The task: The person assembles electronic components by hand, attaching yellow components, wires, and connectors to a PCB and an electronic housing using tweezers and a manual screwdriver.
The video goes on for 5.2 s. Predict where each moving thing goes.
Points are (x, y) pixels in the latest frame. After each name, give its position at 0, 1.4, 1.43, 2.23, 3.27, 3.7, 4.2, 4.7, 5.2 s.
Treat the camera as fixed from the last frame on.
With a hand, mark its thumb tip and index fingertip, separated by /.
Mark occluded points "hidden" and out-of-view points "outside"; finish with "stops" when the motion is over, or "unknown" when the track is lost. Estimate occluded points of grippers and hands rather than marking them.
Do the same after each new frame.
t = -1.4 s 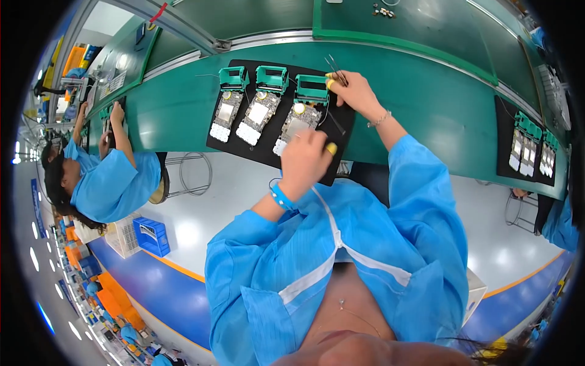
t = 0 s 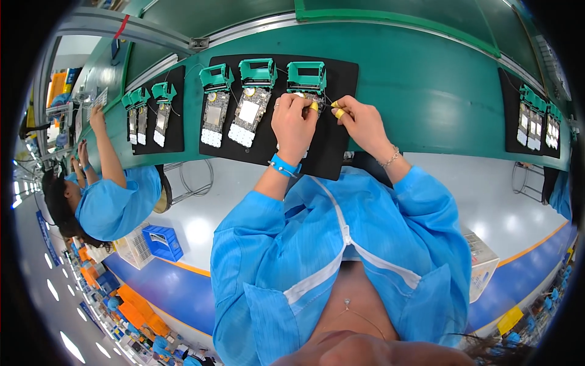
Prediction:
black tweezers: (330, 105) (332, 104) (331, 103) (282, 89) (279, 103) (279, 105) (285, 101) stops
circuit board with green housing: (304, 99) (300, 103) (299, 103) (285, 102) stops
left hand: (312, 107)/(309, 105) (319, 126)/(299, 101) (314, 126)/(294, 102) (272, 109)/(257, 86) (266, 109)/(264, 105) (262, 108)/(264, 108) (271, 125)/(256, 106) stops
right hand: (337, 112)/(337, 108) (341, 115)/(340, 109) (343, 114)/(342, 107) (291, 95)/(295, 89) (289, 109)/(290, 101) (287, 110)/(289, 103) (297, 106)/(296, 102) (301, 108)/(299, 103) (303, 112)/(300, 105)

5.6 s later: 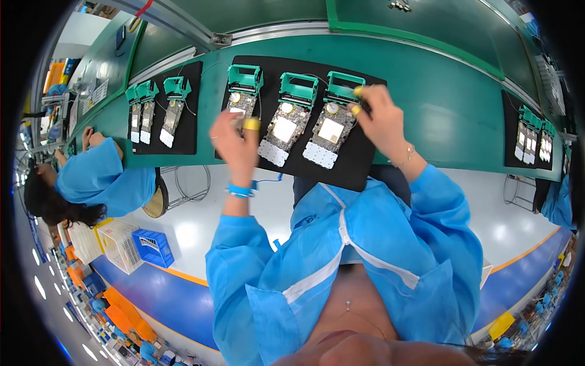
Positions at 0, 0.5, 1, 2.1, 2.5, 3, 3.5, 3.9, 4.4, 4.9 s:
black tweezers: (362, 99) (377, 74) (272, 104) (280, 108) (280, 111) (287, 105) (291, 107) (339, 90) (381, 95) (334, 121)
black foam mat: (302, 121) (301, 118) (308, 108) (308, 108) (308, 108) (308, 108) (308, 108) (308, 108) (308, 108) (348, 103)
circuit board with green housing: (335, 117) (335, 117) (335, 117) (335, 117) (335, 117) (335, 117) (335, 117) (338, 88) (357, 99) (450, 106)
circuit board with green housing: (241, 103) (241, 103) (245, 108) (257, 107) (262, 107) (269, 106) (274, 108) (278, 108) (295, 102) (409, 99)
left hand: (252, 124)/(237, 114) (231, 130)/(225, 122) (271, 120)/(252, 99) (268, 113)/(266, 109) (268, 112)/(270, 110) (279, 127)/(262, 112) (280, 126)/(265, 111) (286, 126)/(269, 109) (298, 120)/(283, 102) (294, 113)/(288, 103)
right hand: (352, 107)/(358, 92) (380, 86)/(374, 83) (280, 111)/(284, 106) (286, 112)/(288, 108) (287, 115)/(288, 111) (294, 108)/(296, 104) (298, 110)/(300, 106) (334, 92)/(337, 80) (371, 90)/(377, 91) (328, 128)/(332, 117)

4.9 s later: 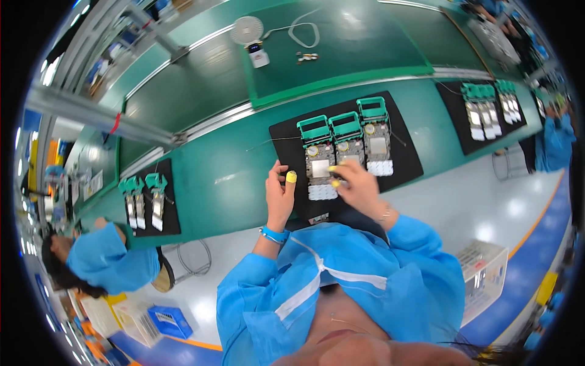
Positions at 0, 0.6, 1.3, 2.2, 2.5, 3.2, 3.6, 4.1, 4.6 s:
black tweezers: (335, 175) (330, 151) (361, 129) (330, 129) (257, 187) (190, 203) stops
black foam mat: (346, 154) (394, 138) (414, 125) (379, 137) stops
black foam mat: (153, 199) (153, 199) (155, 201) (141, 204) (160, 210) (178, 210) stops
circuit board with green housing: (157, 200) (157, 200) (157, 200) (157, 200) (157, 200) (212, 192) (207, 196) (200, 200) (194, 202)
left hand: (294, 177)/(286, 167) (198, 199)/(192, 187) (174, 215)/(175, 206) (155, 216)/(154, 211) (193, 221)/(190, 220) (196, 214)/(180, 199) (195, 215)/(181, 200) (188, 208)/(185, 205) (195, 220)/(179, 205)
right hand: (332, 184)/(333, 171) (338, 161)/(337, 149) (367, 138)/(369, 131) (327, 131)/(333, 129) (251, 189)/(254, 184) (193, 208)/(196, 205) (198, 203)/(200, 200) stops

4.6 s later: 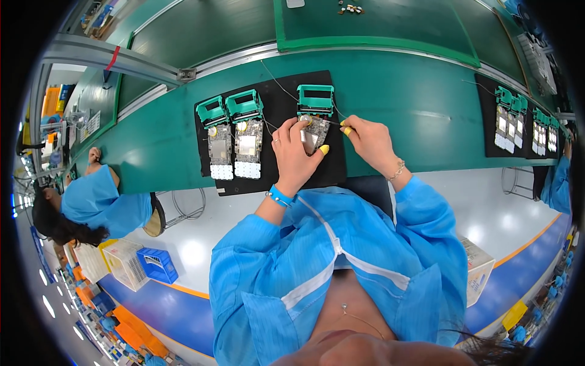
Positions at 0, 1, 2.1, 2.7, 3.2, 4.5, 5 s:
black tweezers: (335, 124) (273, 130) (275, 124) (279, 125) (282, 127) (236, 122) (245, 130)
left hand: (322, 148)/(306, 123) (270, 137)/(249, 119) (258, 131)/(254, 125) (273, 147)/(252, 130) (274, 146)/(252, 132) (243, 143)/(223, 124) (233, 139)/(229, 132)
right hand: (345, 129)/(347, 126) (282, 134)/(284, 129) (281, 128)/(282, 124) (289, 130)/(290, 127) (293, 133)/(293, 129) (242, 123)/(247, 119) (251, 133)/(253, 126)

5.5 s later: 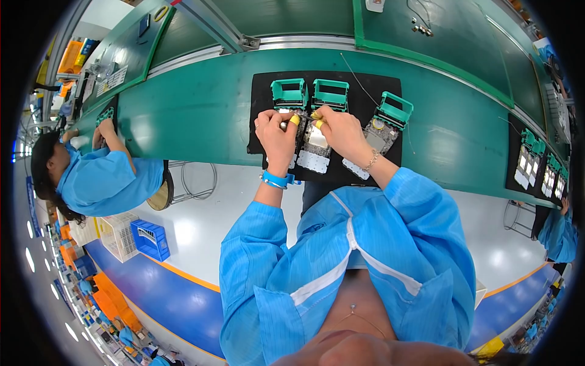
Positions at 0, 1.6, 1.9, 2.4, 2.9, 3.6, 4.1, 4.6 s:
black tweezers: (309, 117) (311, 114) (420, 110) (382, 87) (382, 149) (257, 121) (258, 105) (277, 107)
black foam mat: (326, 127) (326, 127) (326, 127) (326, 127) (331, 122) (320, 134) (321, 122) (307, 116)
circuit board with green housing: (381, 134) (381, 134) (378, 135) (365, 125) (371, 130) (366, 136) stops
circuit board with green housing: (288, 118) (291, 118) (292, 118) (300, 119) (283, 116) stops
left hand: (294, 120)/(291, 117) (301, 134)/(281, 116) (297, 134)/(287, 111) (294, 127)/(277, 105) (261, 126)/(253, 109) (223, 102)/(258, 94) (243, 106)/(238, 78) (164, 104)/(158, 91)
right hand: (316, 123)/(319, 116) (328, 126)/(325, 120) (400, 115)/(410, 101) (373, 93)/(376, 96) (372, 148)/(377, 138) (248, 143)/(258, 126) (261, 127)/(261, 116) (272, 118)/(271, 111)

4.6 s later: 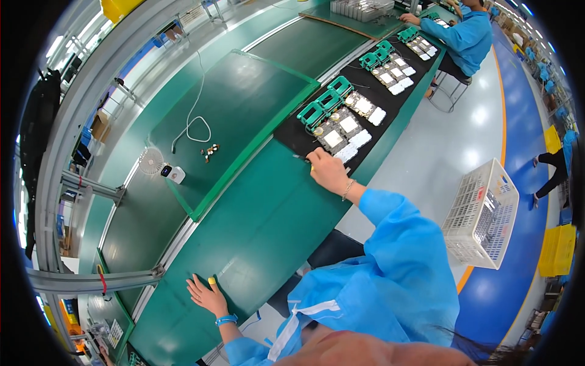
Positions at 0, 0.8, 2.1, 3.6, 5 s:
black tweezers: (309, 161) (269, 207) hidden (307, 43) (307, 43)
black foam mat: (336, 124) (334, 122) (376, 74) (352, 111) (354, 116)
circuit board with green housing: (326, 133) (326, 133) (326, 133) (315, 163) (320, 174)
left hand: (211, 281)/(193, 276) (192, 303)/(176, 298) (252, 207)/(274, 192) (337, 157)/(310, 154) (329, 146)/(317, 151)
right hand: (314, 167)/(312, 161) (275, 206)/(273, 199) (328, 146)/(327, 136) (266, 63)/(261, 64) (322, 109)/(310, 108)

